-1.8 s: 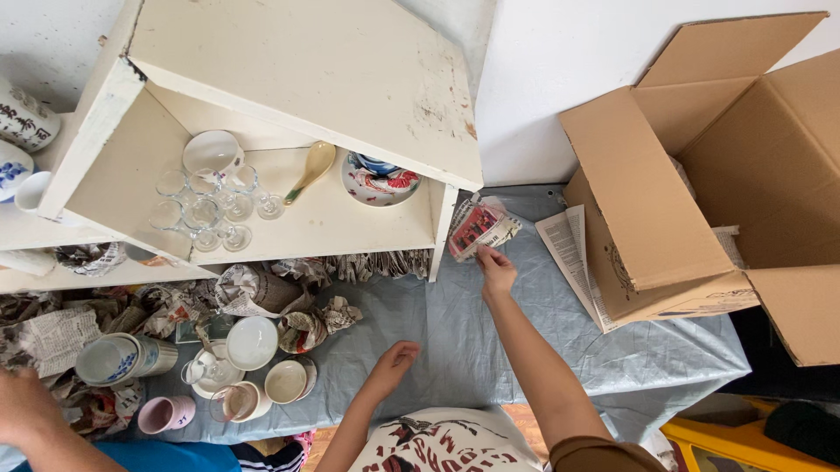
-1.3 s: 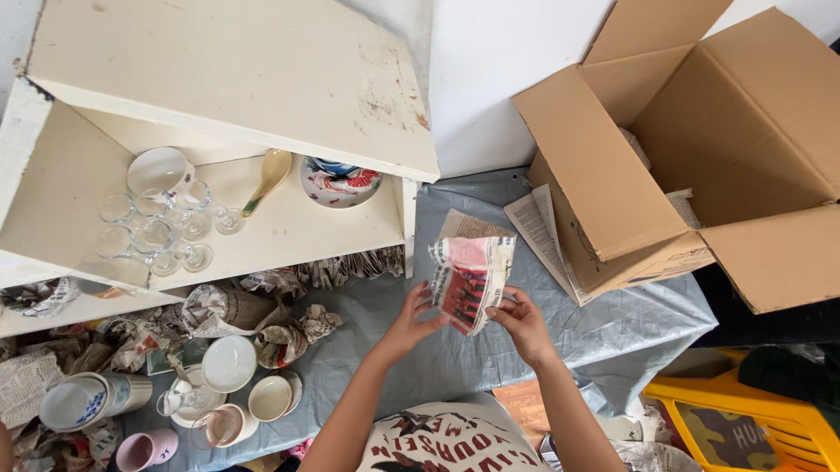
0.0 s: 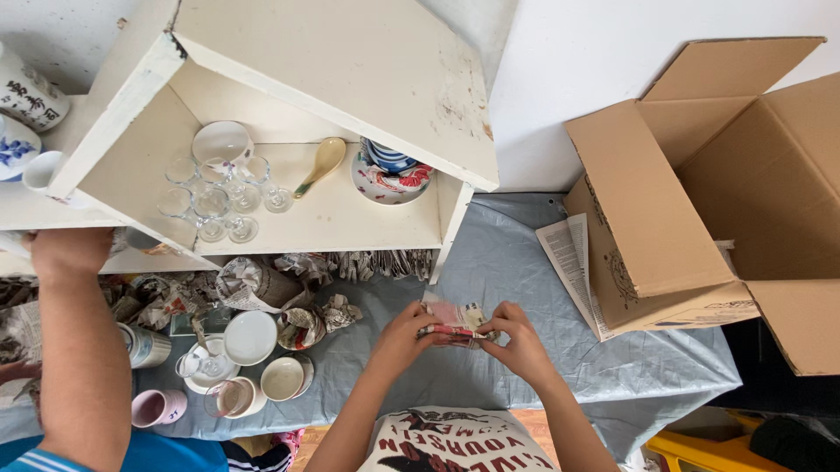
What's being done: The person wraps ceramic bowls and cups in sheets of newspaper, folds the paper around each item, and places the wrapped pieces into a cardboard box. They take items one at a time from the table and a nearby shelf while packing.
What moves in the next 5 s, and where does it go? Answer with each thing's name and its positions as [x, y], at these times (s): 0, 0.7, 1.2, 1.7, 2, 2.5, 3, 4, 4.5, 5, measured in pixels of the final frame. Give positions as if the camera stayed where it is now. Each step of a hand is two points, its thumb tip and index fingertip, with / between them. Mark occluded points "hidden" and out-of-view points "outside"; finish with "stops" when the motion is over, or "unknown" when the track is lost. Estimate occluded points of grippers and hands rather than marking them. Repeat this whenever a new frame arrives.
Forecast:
folded newspaper with red picture: [455, 323] [384, 276] hidden hidden hidden hidden hidden hidden hidden hidden
large newspaper sheet: hidden hidden hidden hidden hidden hidden hidden hidden [422, 279] [434, 310]
left hand: [440, 343]/[438, 322] [367, 271]/[363, 266] [410, 222]/[406, 212] [392, 269]/[382, 249] [408, 282]/[410, 251] [400, 275]/[404, 246] [401, 273]/[404, 244] [402, 279]/[404, 247] [426, 266]/[408, 239] [425, 255]/[406, 234]
right hand: [481, 343]/[479, 328] [434, 305]/[432, 290] [424, 303]/[412, 289] [414, 290]/[405, 270] [408, 275]/[406, 249] [399, 274]/[408, 239] [398, 273]/[408, 242] [400, 278]/[407, 248] [415, 315]/[412, 289] [453, 332]/[452, 324]

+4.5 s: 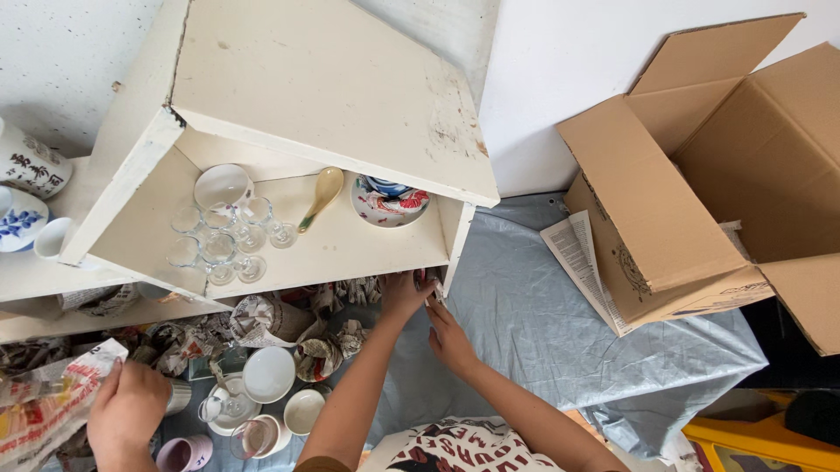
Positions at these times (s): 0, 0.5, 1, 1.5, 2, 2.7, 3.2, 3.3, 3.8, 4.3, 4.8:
large newspaper sheet: [434, 294] [451, 323] [509, 328] [519, 340] [543, 323] [561, 308] [535, 338] [542, 343] [539, 334] [550, 325] [550, 325]
small cream ceramic cup: [306, 412] [306, 412] [306, 412] [306, 412] [306, 412] [306, 412] [306, 412] [306, 412] [306, 412] [306, 412] [318, 399]
left hand: [438, 280]/[416, 256] [435, 269]/[413, 251] [462, 315]/[448, 296] [495, 337]/[494, 339] [562, 365]/[536, 331] [496, 332]/[491, 337] [454, 376]/[450, 381] [456, 383]/[453, 389] [454, 402]/[447, 409] [387, 392]/[348, 402] [348, 397]/[342, 387]
right hand: [433, 331]/[426, 305] [472, 343]/[470, 336] [548, 352]/[547, 347] [557, 368]/[555, 351] [564, 345]/[567, 348] [638, 353]/[619, 341] [615, 369]/[629, 357] [565, 367]/[570, 342] [495, 337]/[506, 300] [496, 347]/[489, 310] [491, 336]/[489, 304]

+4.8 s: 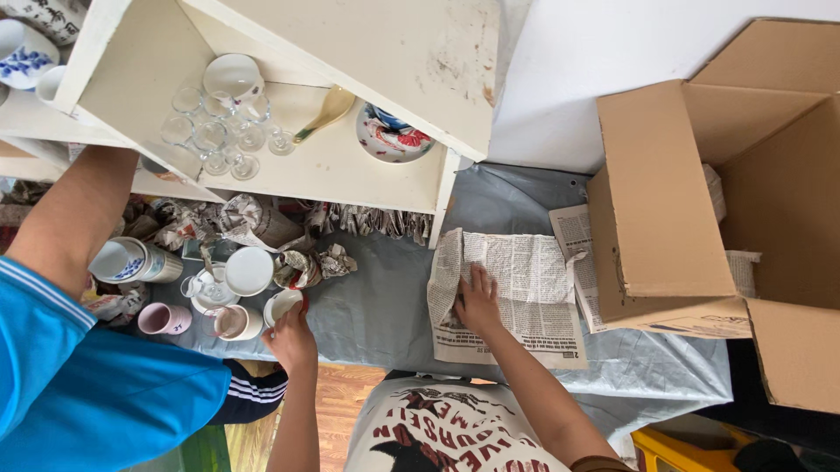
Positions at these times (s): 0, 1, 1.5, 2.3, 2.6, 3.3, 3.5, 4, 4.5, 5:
large newspaper sheet: [507, 298] [507, 298] [502, 313] [490, 298] [496, 287] [487, 281] [485, 286] [496, 293] [509, 310] [508, 312]
small cream ceramic cup: [283, 308] [495, 302] [494, 312] hidden hidden hidden hidden hidden hidden hidden
left hand: [302, 313]/[300, 303] [493, 317]/[499, 314] [488, 331]/[497, 317] [435, 328]/[409, 295] [469, 327]/[478, 326] [498, 330]/[499, 322] [492, 327]/[458, 287] [492, 295]/[490, 297] [485, 336]/[501, 307] [490, 324]/[492, 317]
right hand: [451, 296]/[459, 266] [447, 341]/[455, 314] [545, 364]/[569, 363] [487, 354]/[484, 308] [487, 344]/[492, 319] [491, 357]/[499, 326] [488, 357]/[494, 322] [499, 343]/[493, 328] [497, 335]/[497, 321] [495, 344]/[494, 333]

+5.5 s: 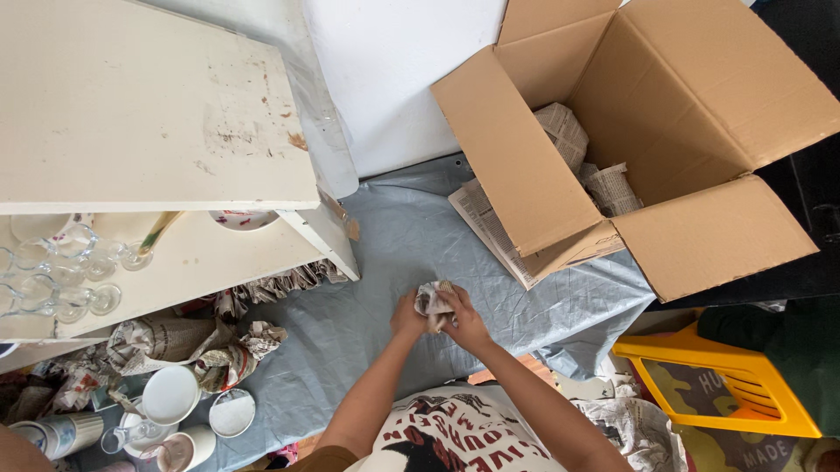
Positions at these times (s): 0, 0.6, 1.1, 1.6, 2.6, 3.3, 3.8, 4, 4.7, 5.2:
large newspaper sheet: [436, 303] [434, 309] [443, 313] [427, 290] [392, 296] [382, 301] [439, 285] [490, 269] [676, 137] [652, 108]
left hand: [437, 306]/[422, 289] [421, 294]/[422, 299] [434, 310]/[429, 289] [430, 303]/[421, 281] [343, 310]/[370, 268] [374, 330]/[358, 278] [429, 288]/[433, 254] [501, 295]/[489, 240] [672, 152]/[690, 95] [645, 118]/[635, 76]
right hand: [438, 325]/[440, 291] [439, 334]/[437, 320] [449, 306]/[453, 284] [442, 282]/[430, 255] [407, 283]/[396, 261] [398, 290]/[393, 266] [447, 295]/[444, 256] [501, 272]/[493, 229] [701, 143]/[671, 95] [668, 102]/[657, 68]

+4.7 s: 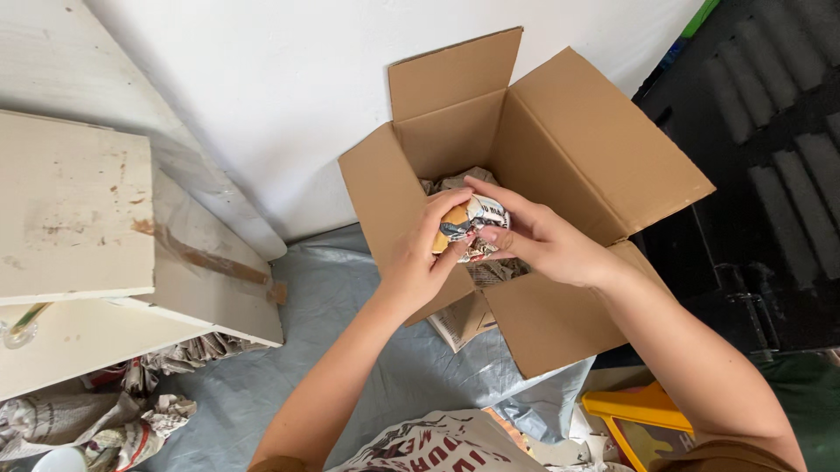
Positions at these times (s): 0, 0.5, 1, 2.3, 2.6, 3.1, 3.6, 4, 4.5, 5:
large newspaper sheet: [470, 227] [481, 191] [457, 187] [442, 175] hidden hidden hidden hidden hidden hidden
left hand: [469, 241]/[464, 191] [477, 201]/[463, 162] [477, 249]/[447, 194] [414, 267]/[403, 235] [359, 341]/[360, 322] [229, 384]/[226, 370] [170, 367]/[167, 352] [167, 370]/[165, 356] [154, 371]/[157, 352] [158, 375]/[172, 360]
right hand: [488, 234]/[467, 187] [491, 187]/[479, 156] [473, 185]/[467, 177] [433, 162]/[440, 148] [415, 247]/[413, 219] [282, 402]/[284, 391] [213, 429]/[205, 422] [198, 399]/[191, 373] [166, 360]/[177, 352] [208, 408]/[209, 390]

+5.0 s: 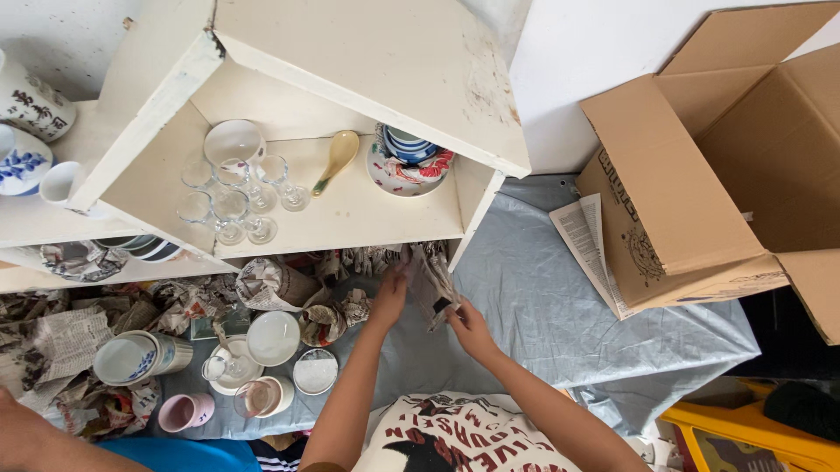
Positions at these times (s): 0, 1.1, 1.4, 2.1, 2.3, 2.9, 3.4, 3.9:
newspaper piece with black print: [440, 282] [483, 319] [467, 299] [514, 305] [523, 299] [523, 329] [438, 330] [430, 268]
newspaper piece with red print: [440, 295] [499, 337] [490, 340] [483, 347] [470, 359] [465, 337] [472, 334] [472, 334]
left hand: [408, 268]/[405, 260] [458, 357]/[444, 355] [414, 331]/[419, 331] [441, 329]/[445, 327] [415, 331]/[418, 330] [443, 359]/[446, 349] [423, 335]/[420, 330] [411, 252]/[407, 251]
right hand: [446, 309]/[443, 294] [506, 332]/[490, 328] [520, 341]/[514, 334] [515, 309]/[509, 307] [517, 303]/[518, 293] [520, 339]/[519, 323] [471, 340]/[464, 325] [467, 343]/[461, 339]

